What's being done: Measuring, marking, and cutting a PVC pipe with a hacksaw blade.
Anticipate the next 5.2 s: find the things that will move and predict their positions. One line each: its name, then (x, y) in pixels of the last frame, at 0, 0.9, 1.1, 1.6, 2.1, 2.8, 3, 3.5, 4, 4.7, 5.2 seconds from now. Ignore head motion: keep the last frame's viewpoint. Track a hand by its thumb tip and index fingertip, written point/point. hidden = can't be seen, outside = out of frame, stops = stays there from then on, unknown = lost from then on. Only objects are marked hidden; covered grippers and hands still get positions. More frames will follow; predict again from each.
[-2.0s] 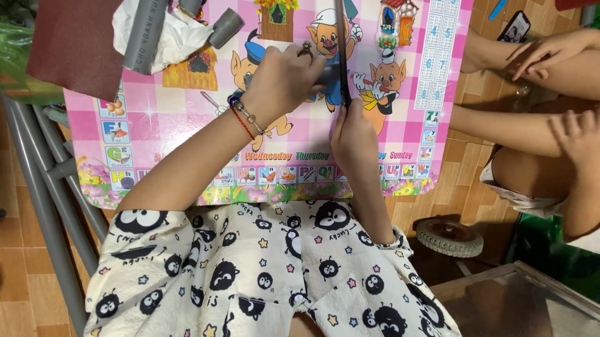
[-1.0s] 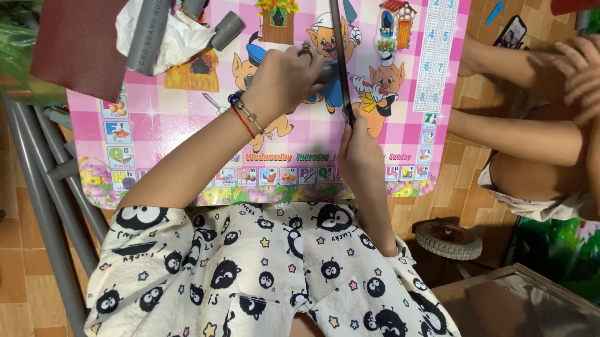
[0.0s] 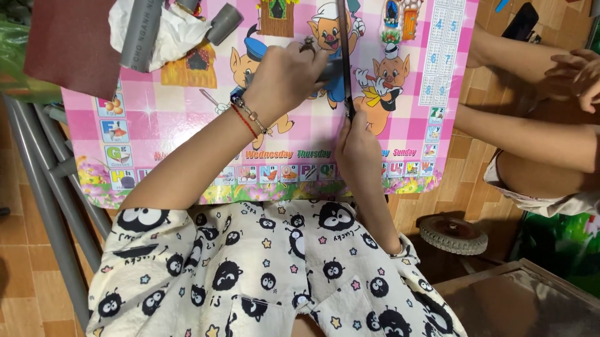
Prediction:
small hand saw with black handle: (347, 77) (348, 64) (349, 73) (349, 65) (350, 67) (348, 78) (350, 88) (351, 77) (350, 88) (350, 97) (350, 92)
left hand: (323, 78)/(316, 51) (327, 83)/(315, 61) (324, 82)/(314, 66) (326, 83)/(314, 66) (323, 90)/(314, 70) stops
right hand: (347, 123)/(354, 113) (346, 107)/(352, 112) (348, 118)/(356, 108) (346, 107)/(353, 110) (345, 113)/(354, 99) (343, 121)/(353, 105) (347, 131)/(353, 131) (347, 119)/(355, 108) (348, 134)/(355, 136) (348, 142)/(355, 146) (350, 139)/(357, 130)

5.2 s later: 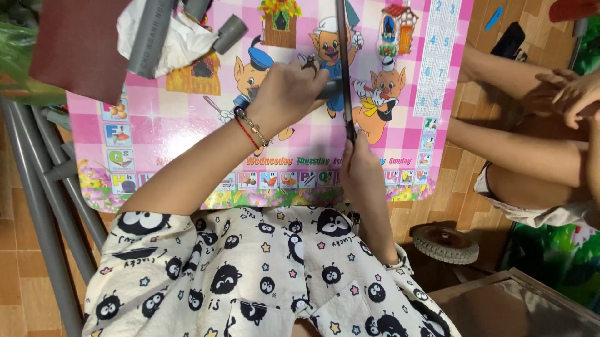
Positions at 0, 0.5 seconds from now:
small hand saw with black handle: (347, 100) (363, 96)
right hand: (347, 146)/(354, 137) (372, 154)/(377, 159)

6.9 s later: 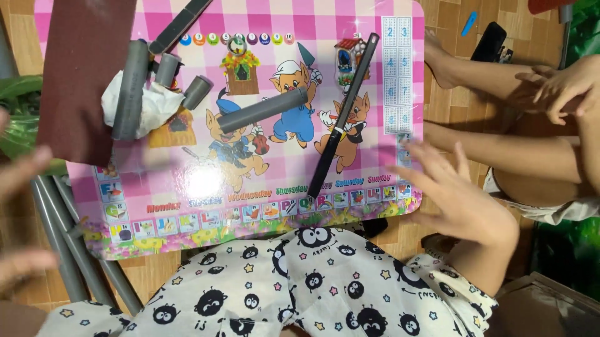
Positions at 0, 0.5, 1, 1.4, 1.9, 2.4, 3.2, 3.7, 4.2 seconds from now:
gray PVC pipe piece: (263, 110) (263, 110) (263, 110) (263, 110) (263, 110) (254, 94) (247, 97) (249, 98) (245, 96)
small hand saw with black handle: (344, 112) (344, 112) (344, 112) (344, 112) (344, 112) (420, 90) (382, 92) (376, 91) (368, 91)

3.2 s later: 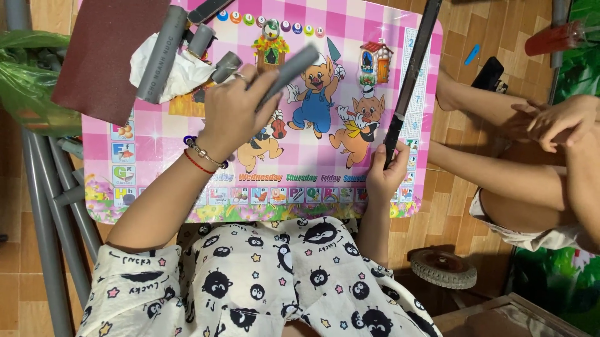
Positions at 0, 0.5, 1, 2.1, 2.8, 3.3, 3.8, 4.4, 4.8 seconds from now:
gray PVC pipe piece: (281, 78) (283, 79) (279, 76) (287, 92) (293, 93) (297, 106) (305, 106) (306, 110) (315, 109)
small hand saw with black handle: (404, 96) (398, 95) (390, 94) (381, 95) (381, 95) (343, 126) (342, 125) (338, 122) (333, 112)
left hand: (278, 95)/(278, 73) (261, 75)/(276, 76) (258, 74)/(270, 73) (278, 106)/(288, 86) (285, 103)/(288, 76) (291, 117)/(293, 96) (300, 114)/(302, 102) (299, 117)/(301, 106) (307, 117)/(303, 107)
right hand: (386, 145)/(387, 141) (383, 146)/(384, 141) (381, 146)/(381, 139) (375, 145)/(374, 139) (377, 145)/(375, 140) (354, 179)/(349, 177) (350, 178)/(344, 180) (343, 174)/(343, 178) (336, 159)/(340, 170)

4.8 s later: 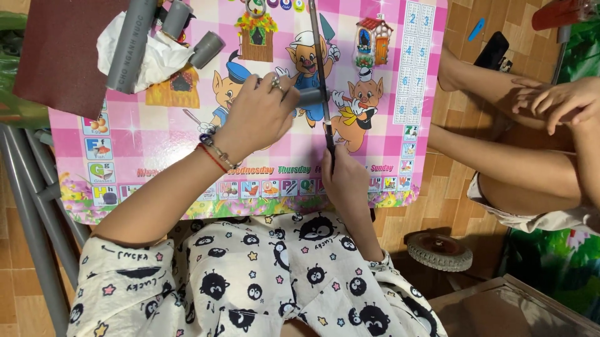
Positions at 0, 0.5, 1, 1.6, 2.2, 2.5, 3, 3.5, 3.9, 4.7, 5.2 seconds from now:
gray PVC pipe piece: (305, 97) (307, 100) (300, 95) (291, 88) (265, 54) (247, 55) (220, 39) (221, 39) (221, 41) (234, 47) (233, 50)
small hand saw with black handle: (324, 100) (323, 97) (322, 116) (323, 120) (374, 105) (365, 106) (351, 133) (321, 153) (374, 117) (385, 105) (363, 109)
left hand: (297, 106)/(292, 95) (304, 105)/(291, 93) (295, 104)/(283, 89) (289, 96)/(275, 80) (279, 64)/(253, 42) (241, 35)/(250, 55) (202, 11)/(226, 34) (204, 9)/(230, 35) (204, 13)/(231, 37) (221, 18)/(243, 46) (224, 24)/(240, 47)
right hand: (327, 150)/(331, 162) (324, 144)/(332, 149) (328, 168)/(336, 173) (331, 173)/(336, 176) (363, 163)/(357, 168) (356, 164)/(359, 166) (361, 183)/(365, 171) (357, 177)/(358, 168) (400, 154)/(404, 142) (397, 146)/(404, 132) (389, 143)/(393, 128)

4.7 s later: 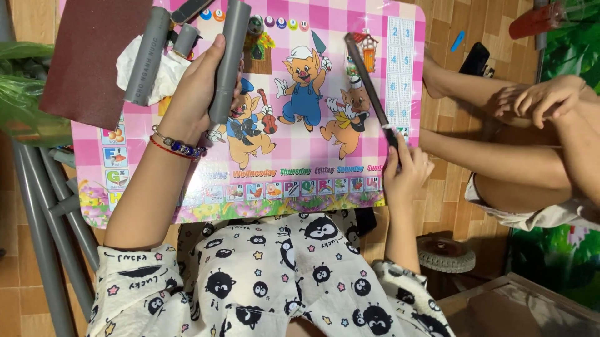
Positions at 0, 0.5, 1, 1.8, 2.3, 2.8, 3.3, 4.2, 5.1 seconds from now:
small hand saw with black handle: (379, 109) (358, 114) (448, 27) (343, 152) (343, 137) (410, 59) (392, 91) (428, 84) (417, 88)
right hand: (393, 148)/(398, 134) (385, 145)/(388, 130) (452, 69)/(460, 53) (377, 173)/(377, 163) (373, 160)/(376, 150) (424, 102)/(433, 85) (417, 119)/(422, 106) (438, 125)/(445, 112) (432, 130)/(438, 116)

